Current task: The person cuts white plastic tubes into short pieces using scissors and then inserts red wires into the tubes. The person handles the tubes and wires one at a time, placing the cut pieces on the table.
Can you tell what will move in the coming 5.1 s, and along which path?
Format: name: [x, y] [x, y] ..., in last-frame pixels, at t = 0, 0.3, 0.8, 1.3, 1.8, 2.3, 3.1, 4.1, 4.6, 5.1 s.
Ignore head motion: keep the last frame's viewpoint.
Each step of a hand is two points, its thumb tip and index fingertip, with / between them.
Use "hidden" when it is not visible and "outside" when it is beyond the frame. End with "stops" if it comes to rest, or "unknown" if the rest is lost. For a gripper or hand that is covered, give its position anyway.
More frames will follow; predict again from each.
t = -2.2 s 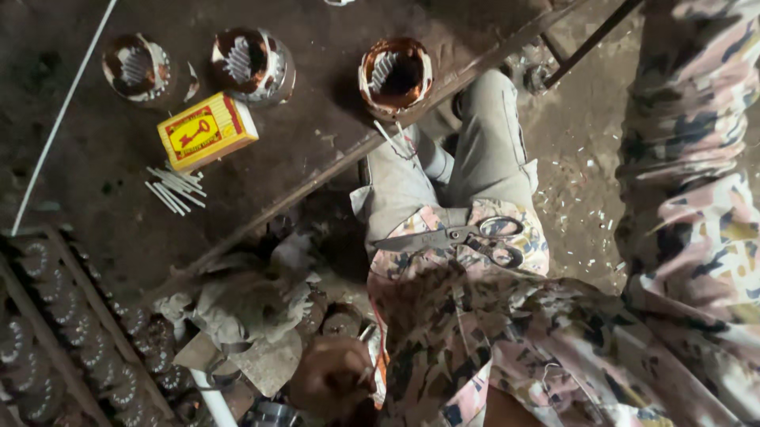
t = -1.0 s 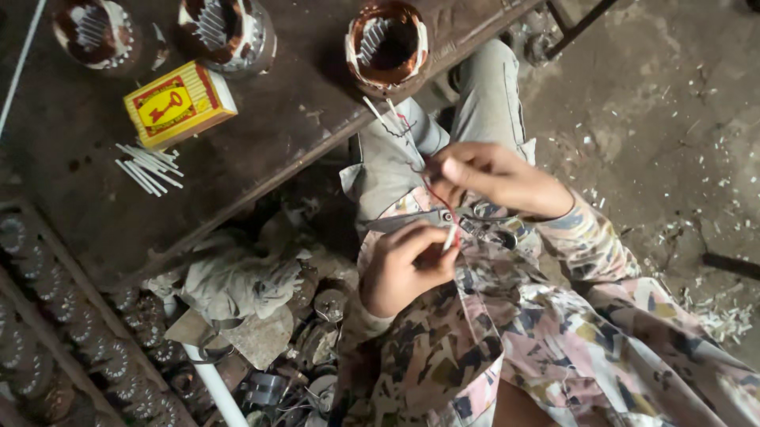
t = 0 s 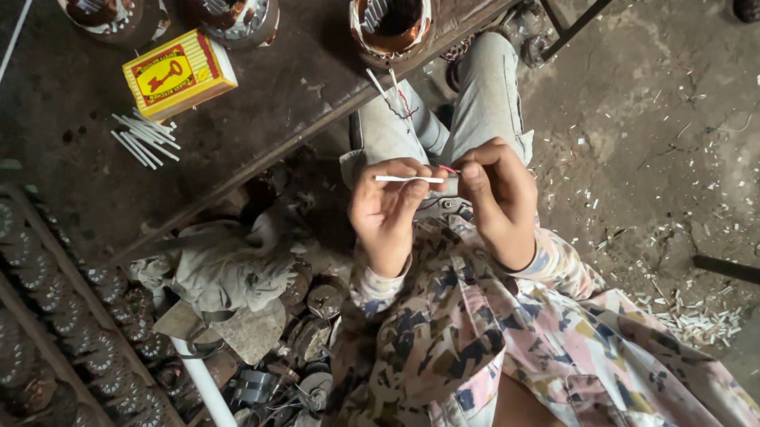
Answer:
red wire: [449, 170] [451, 179] [449, 178] [450, 162] [467, 171] [463, 164] [465, 166] hidden hidden hidden
short white tube: [408, 179] [402, 178] [407, 177] [404, 168] [429, 162] [424, 162] [427, 161] hidden hidden hidden
short white tube: hidden hidden hidden hidden hidden hidden hidden hidden [153, 138] [130, 147]
left hand: [420, 183]/[409, 172] [412, 179]/[402, 171] [418, 182]/[406, 171] [418, 172]/[410, 156] [437, 167]/[420, 131] [431, 164]/[419, 148] [436, 166]/[421, 148] [171, 161]/[152, 163] [174, 143]/[159, 141] [156, 147]/[142, 139]
right hand: [468, 165]/[464, 168] [476, 172]/[473, 177] [469, 171]/[466, 173] [472, 168]/[480, 153] [475, 157]/[481, 148] [472, 166]/[481, 161] [473, 172]/[479, 174] unknown

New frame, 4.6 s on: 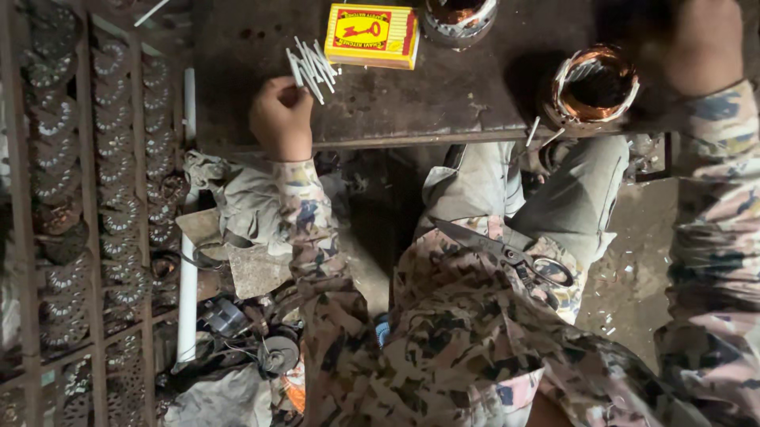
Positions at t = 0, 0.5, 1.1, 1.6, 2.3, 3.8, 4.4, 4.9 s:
short white tube: [294, 68] [276, 65] [465, 153] [457, 141] [461, 151] [466, 161] [475, 170] [473, 169]
black wire: hidden hidden [512, 203] [509, 210] [530, 207] [514, 194] [518, 204] [510, 205]
left hand: [307, 80]/[297, 73] [296, 77]/[289, 64] [466, 175]/[473, 148] [456, 162]/[459, 134] [470, 171]/[472, 140] [485, 179]/[484, 159] [490, 191]/[491, 170] [489, 190]/[486, 171]

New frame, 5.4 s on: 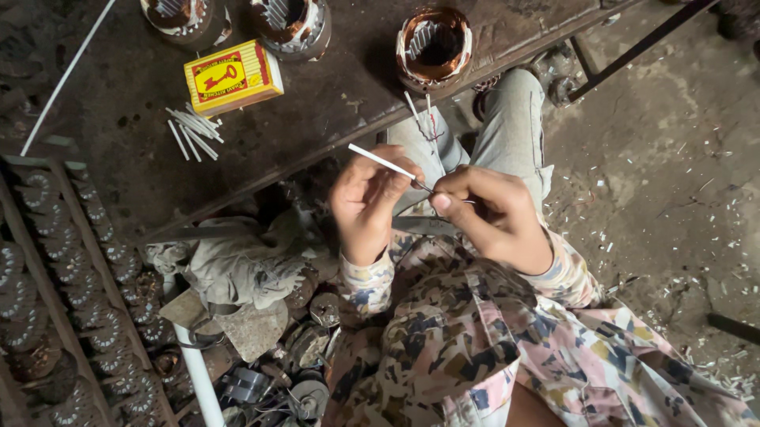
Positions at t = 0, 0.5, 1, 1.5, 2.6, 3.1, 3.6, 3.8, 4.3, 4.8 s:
short white tube: [381, 161] [402, 170] [412, 179] [402, 183] [548, 369] [536, 366] [513, 305] [498, 268] [472, 200] [466, 194]
black wire: [427, 190] [440, 185] [449, 184] [449, 185] hidden hidden hidden [506, 207] [487, 202] [470, 199]
left hand: [404, 174]/[397, 151] [424, 181]/[416, 163] [431, 184]/[423, 172] [422, 190]/[416, 170] outside outside [579, 332]/[569, 344] [495, 229]/[501, 218] [466, 191]/[465, 178] [460, 193]/[459, 178]
right hand: [442, 200]/[443, 198] [450, 183]/[444, 193] [458, 189]/[454, 190] [462, 190]/[459, 188] [570, 358]/[531, 328] [547, 360]/[513, 326] [506, 275]/[502, 276] [495, 218]/[491, 209] [482, 213]/[475, 206] [478, 204]/[464, 199]

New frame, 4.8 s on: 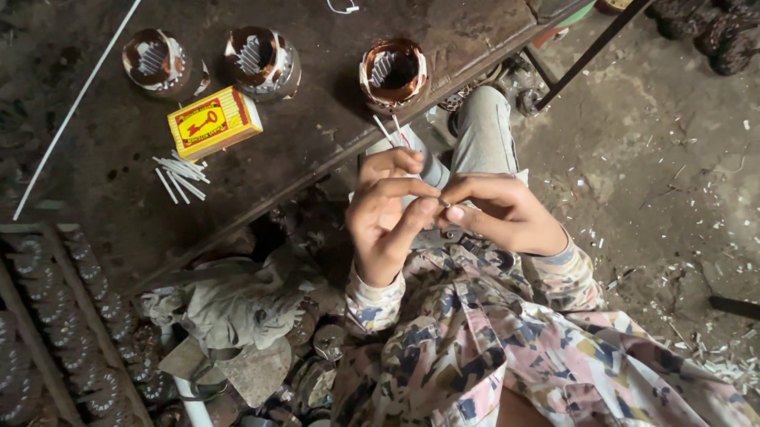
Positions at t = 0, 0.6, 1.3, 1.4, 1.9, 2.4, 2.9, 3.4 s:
black wire: [449, 206] [463, 209] [480, 212] [484, 208] [504, 169] [498, 164] [452, 142] [448, 140]
left hand: [438, 201]/[434, 187] [460, 200]/[459, 187] [474, 179]/[473, 171] [477, 179]/[474, 171] [453, 147]/[450, 127] [434, 145]/[432, 136] [423, 154]/[416, 146] [422, 163]/[423, 149]
right hand: [458, 211]/[445, 209] [471, 208]/[469, 201] [484, 195]/[495, 188] [488, 195]/[498, 187] [507, 179]/[511, 171] [500, 171]/[503, 162] [442, 149]/[443, 139] [439, 150]/[440, 139]

